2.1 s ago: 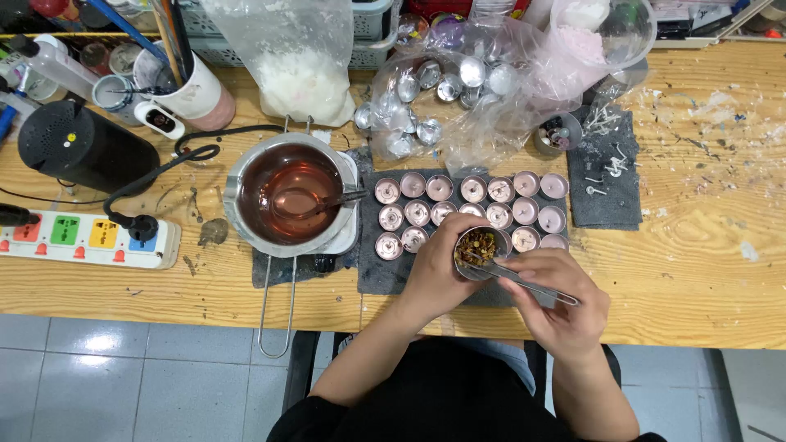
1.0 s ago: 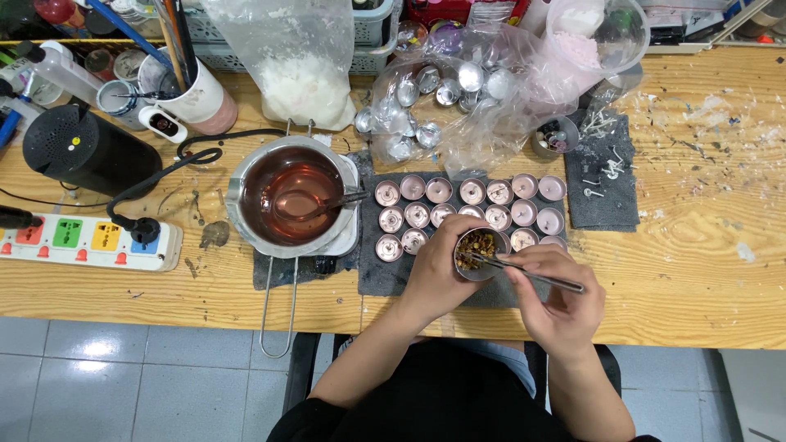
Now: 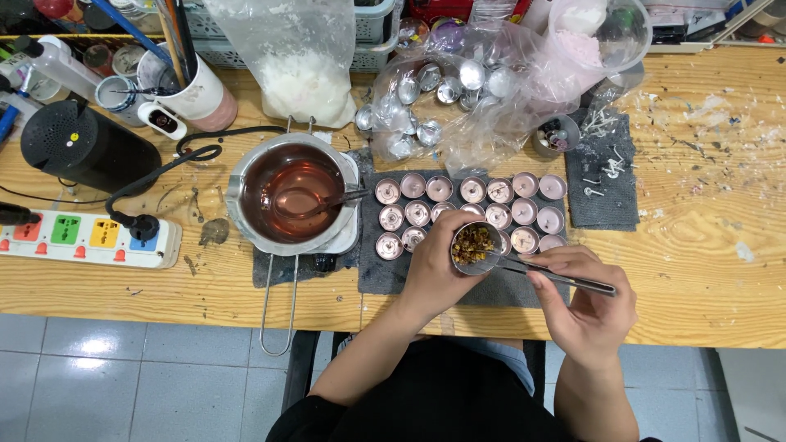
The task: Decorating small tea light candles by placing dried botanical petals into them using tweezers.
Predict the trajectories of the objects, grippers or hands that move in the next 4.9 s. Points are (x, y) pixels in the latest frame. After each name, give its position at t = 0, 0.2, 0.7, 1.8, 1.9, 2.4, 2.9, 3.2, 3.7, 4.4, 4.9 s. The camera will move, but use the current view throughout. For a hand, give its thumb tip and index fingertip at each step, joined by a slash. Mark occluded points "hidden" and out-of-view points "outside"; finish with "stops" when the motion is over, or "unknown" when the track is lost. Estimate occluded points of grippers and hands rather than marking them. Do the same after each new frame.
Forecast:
metal tweezers: (555, 275) (562, 279) (544, 285) (623, 263) (615, 260) (613, 257) stops
left hand: (495, 267)/(473, 217) (495, 266)/(472, 217) (493, 266)/(474, 216) (484, 260)/(468, 209) (483, 260)/(468, 209) (490, 264)/(473, 215) (504, 280)/(494, 225) stops
right hand: (532, 275)/(565, 266) (538, 276)/(573, 271) (522, 283)/(551, 278) (614, 262)/(643, 261) (606, 257)/(632, 256) (606, 255)/(630, 256) (600, 255)/(625, 256) (604, 253)/(629, 254) (600, 257)/(626, 257) (600, 253)/(622, 253) (598, 253)/(620, 253)

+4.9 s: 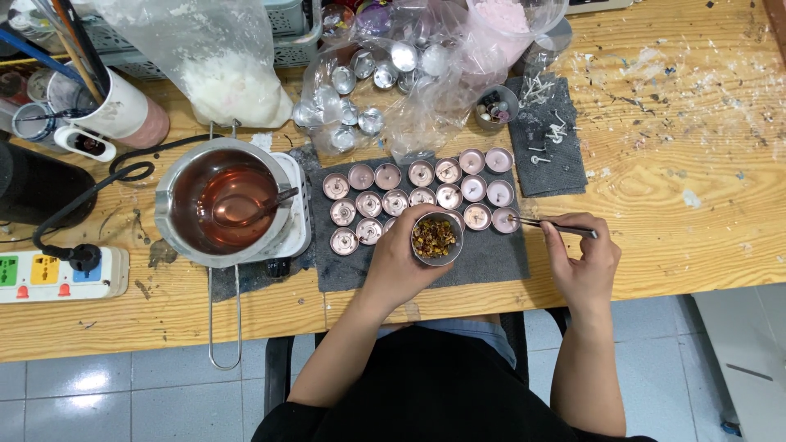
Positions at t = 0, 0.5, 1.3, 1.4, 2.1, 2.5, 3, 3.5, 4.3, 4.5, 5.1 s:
small cup of dried petals: (436, 238) (437, 239) (438, 246) (439, 247) (437, 241) (432, 239) (440, 240) (485, 194) (455, 184) (457, 196) (458, 200)
metal tweezers: (555, 226) (554, 225) (498, 261) (486, 255) (513, 242) (573, 206) (549, 197) (551, 200) (560, 199) (594, 218) (495, 210)
left hand: (454, 261)/(435, 209) (455, 263)/(435, 210) (455, 259)/(438, 218) (453, 259)/(438, 218) (453, 259)/(434, 212) (448, 261)/(428, 211) (456, 267)/(440, 211) (498, 225)/(479, 168) (466, 217)/(447, 156) (468, 224)/(455, 168) (466, 230)/(454, 170)
right hand: (545, 225)/(565, 222) (545, 224)/(564, 219) (477, 260)/(505, 252) (464, 254)/(491, 245) (502, 239)/(534, 233) (564, 199)/(589, 202) (541, 197)/(563, 189) (538, 200)/(561, 192) (551, 198)/(578, 193) (577, 208)/(612, 210) (469, 207)/(492, 200)

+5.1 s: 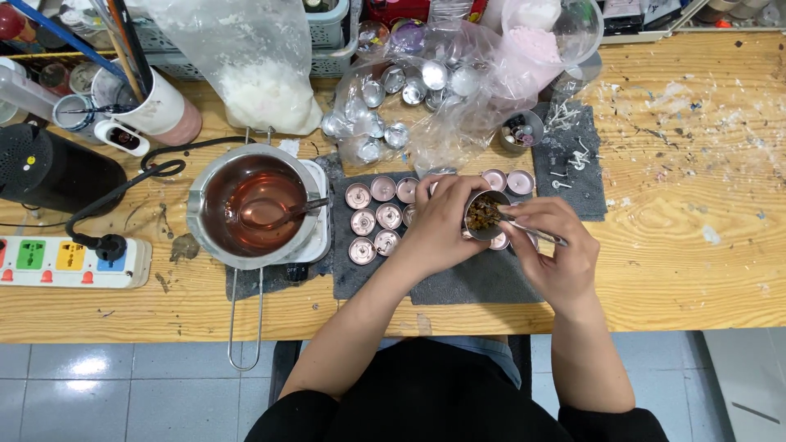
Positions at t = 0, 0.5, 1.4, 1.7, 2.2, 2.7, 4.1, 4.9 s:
small cup of dried petals: (486, 215) (474, 203) (482, 204) (476, 200) (476, 206) (479, 211) (487, 179) (487, 177)
metal tweezers: (528, 228) (558, 210) (547, 196) (557, 196) (590, 223) (523, 220) (545, 168) (546, 169)
left hand: (492, 244)/(486, 185) (479, 234)/(466, 177) (486, 237)/(483, 181) (482, 236)/(476, 176) (483, 239)/(479, 180) (482, 245)/(480, 183) (493, 212)/(488, 153) (494, 211)/(488, 153)
right hand: (501, 223)/(527, 218) (545, 206)/(574, 205) (533, 198)/(553, 188) (549, 195)/(568, 188) (569, 216)/(603, 214) (499, 213)/(519, 209) (533, 168)/(552, 158) (535, 168)/(553, 159)

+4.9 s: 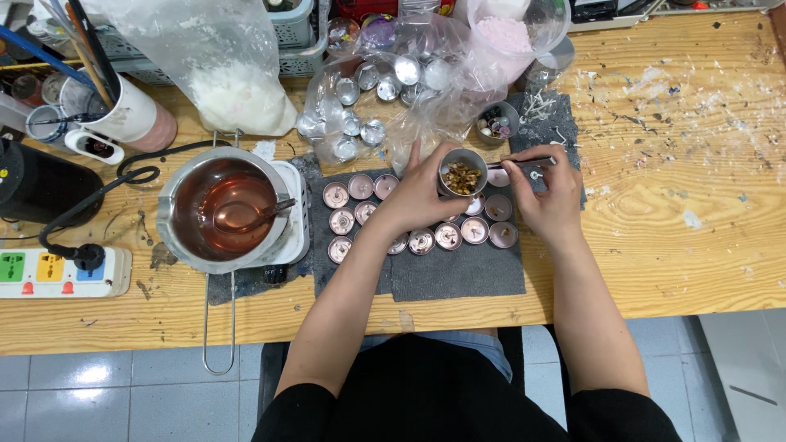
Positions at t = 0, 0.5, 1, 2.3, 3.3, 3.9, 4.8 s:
small cup of dried petals: (462, 174) (456, 171) (450, 183) (459, 193) (452, 186) stops
metal tweezers: (518, 165) (524, 167) (566, 182) (501, 188) (525, 187) (523, 204) (493, 208)
left hand: (470, 208)/(462, 150) (463, 204)/(454, 145) (458, 211)/(454, 157) (470, 225)/(460, 166) (458, 215)/(444, 159) (457, 210)/(439, 159) (463, 206)/(433, 167)
right hand: (507, 164)/(524, 155) (516, 166)/(531, 158) (546, 179)/(578, 174) (483, 185)/(508, 182) (511, 191)/(537, 183) (508, 203)/(532, 197) (474, 209)/(491, 201)

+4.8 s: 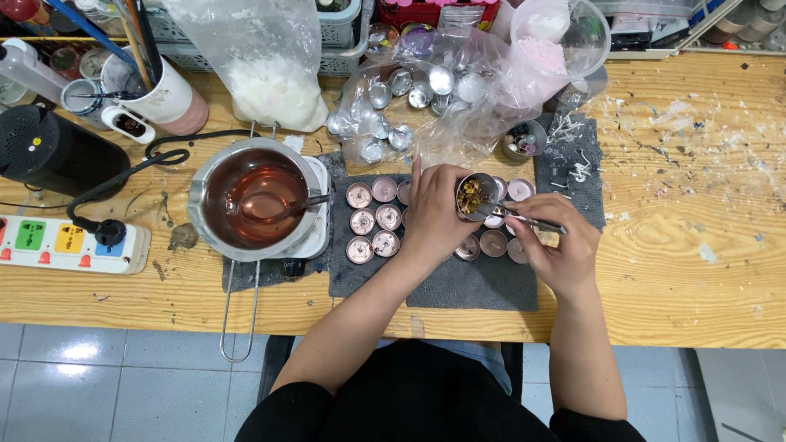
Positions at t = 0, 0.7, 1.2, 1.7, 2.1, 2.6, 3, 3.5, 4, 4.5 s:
small cup of dried petals: (478, 196) (478, 195) (477, 195) (465, 187) (478, 222) (485, 234) (481, 226) (477, 222) (475, 205) (486, 199)
metal tweezers: (526, 219) (546, 207) (542, 207) (574, 210) (557, 242) (552, 241) (553, 242) (550, 241) (602, 231) (578, 191)
left hand: (488, 215)/(464, 173) (490, 220)/(467, 172) (491, 220)/(468, 174) (480, 214)/(463, 166) (479, 257)/(489, 206) (479, 267)/(493, 215) (478, 259)/(488, 210) (478, 256)/(486, 207) (485, 238)/(484, 183) (492, 229)/(494, 172)
right hand: (505, 218)/(525, 212) (532, 207)/(554, 203) (529, 205)/(549, 200) (567, 206)/(589, 205) (549, 243)/(567, 238) (540, 242)/(556, 238) (543, 242)/(558, 239) (539, 242)/(553, 238) (596, 228)/(616, 229) (566, 192)/(582, 184)

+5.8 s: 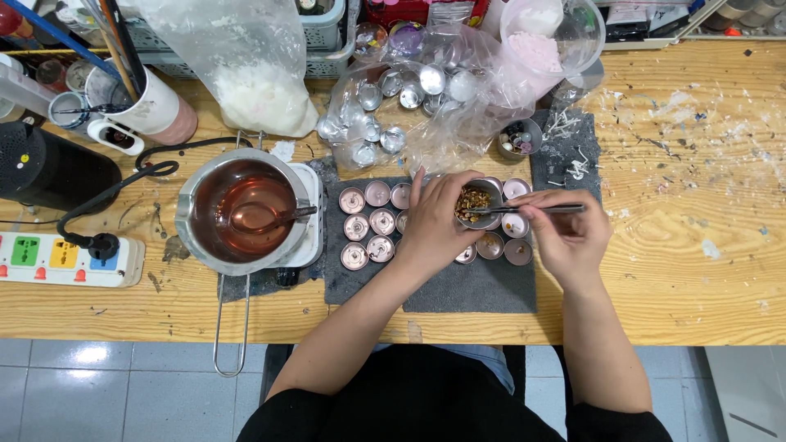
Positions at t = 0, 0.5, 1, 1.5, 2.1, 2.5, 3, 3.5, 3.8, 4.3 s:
small cup of dried petals: (478, 204) (478, 203) (479, 204) (468, 198) (505, 208) (508, 205) (502, 200) (460, 210) (441, 198) (441, 184)
metal tweezers: (526, 210) (532, 213) (540, 209) (599, 183) (583, 170) (578, 170) (578, 169) (583, 169) (587, 170) (593, 175)
left hand: (488, 234)/(475, 175) (492, 229)/(475, 174) (486, 233)/(480, 176) (477, 226)/(471, 170) (497, 248)/(521, 188) (501, 236)/(520, 188) (498, 233)/(511, 183) (466, 242)/(466, 188) (453, 224)/(440, 174) (454, 213)/(444, 153)
right hand: (526, 206)/(541, 202) (529, 214)/(547, 206) (542, 205)/(559, 202) (597, 177)/(617, 178) (581, 167)/(595, 162) (576, 167)/(588, 161) (578, 166)/(590, 160) (580, 165)/(595, 161) (591, 163)/(609, 161) (598, 173)/(618, 170)

